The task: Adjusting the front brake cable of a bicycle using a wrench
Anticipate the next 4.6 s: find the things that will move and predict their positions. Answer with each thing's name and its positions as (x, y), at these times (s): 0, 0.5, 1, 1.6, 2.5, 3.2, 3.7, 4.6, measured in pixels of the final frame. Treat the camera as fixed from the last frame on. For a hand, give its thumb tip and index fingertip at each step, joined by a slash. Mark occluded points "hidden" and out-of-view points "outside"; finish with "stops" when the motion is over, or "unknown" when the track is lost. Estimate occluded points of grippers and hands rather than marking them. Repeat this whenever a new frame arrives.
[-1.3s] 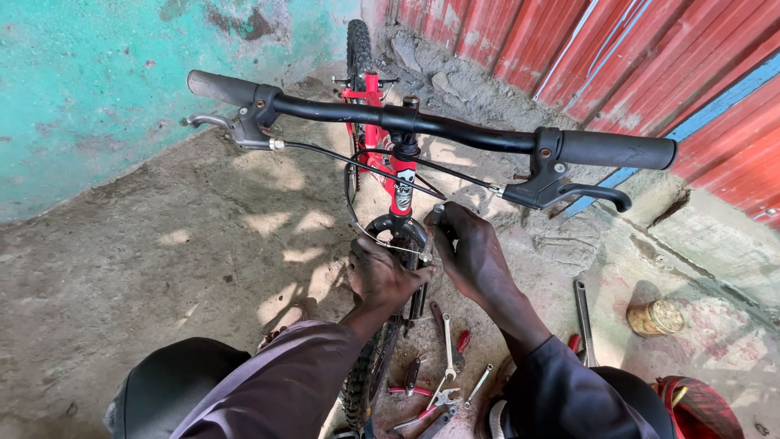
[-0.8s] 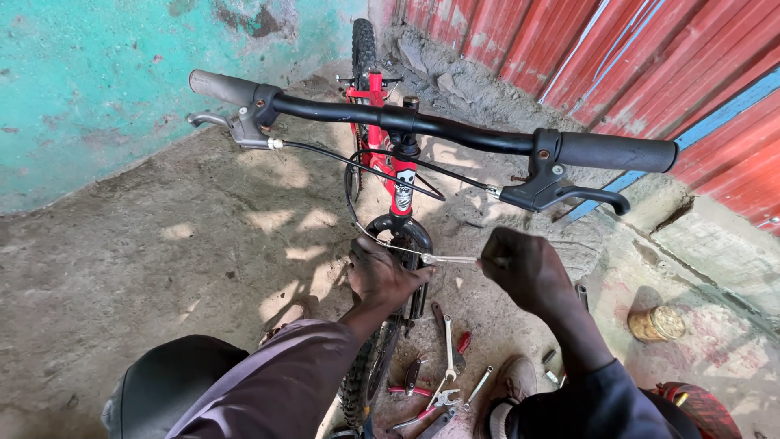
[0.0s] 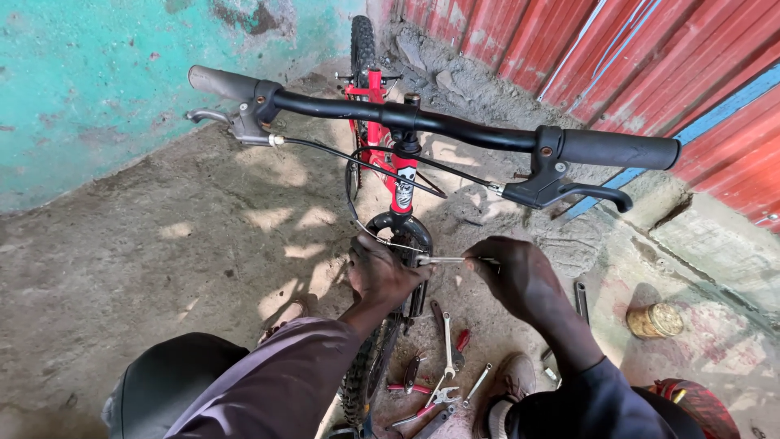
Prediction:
small silver wrench: (453, 260) (452, 244) (459, 267) (440, 281) (459, 259) (443, 272) (518, 234) hidden
red bicycle with black handlebar: (403, 188) (407, 188) (407, 189) (402, 187) (405, 187) (402, 188) (403, 188) (420, 183)
left hand: (432, 268)/(366, 234) (433, 268)/(372, 234) (436, 269)/(365, 235) (435, 269)/(365, 238) (434, 269)/(371, 235) (437, 267)/(363, 235) (441, 274)/(372, 238) (409, 262)/(386, 253)
right hand: (470, 266)/(467, 262) (455, 234)/(455, 222) (495, 278)/(490, 284) (460, 301)/(457, 290) (477, 263)/(487, 270) (451, 292)/(455, 298) (508, 236)/(501, 239) (618, 175)/(580, 183)

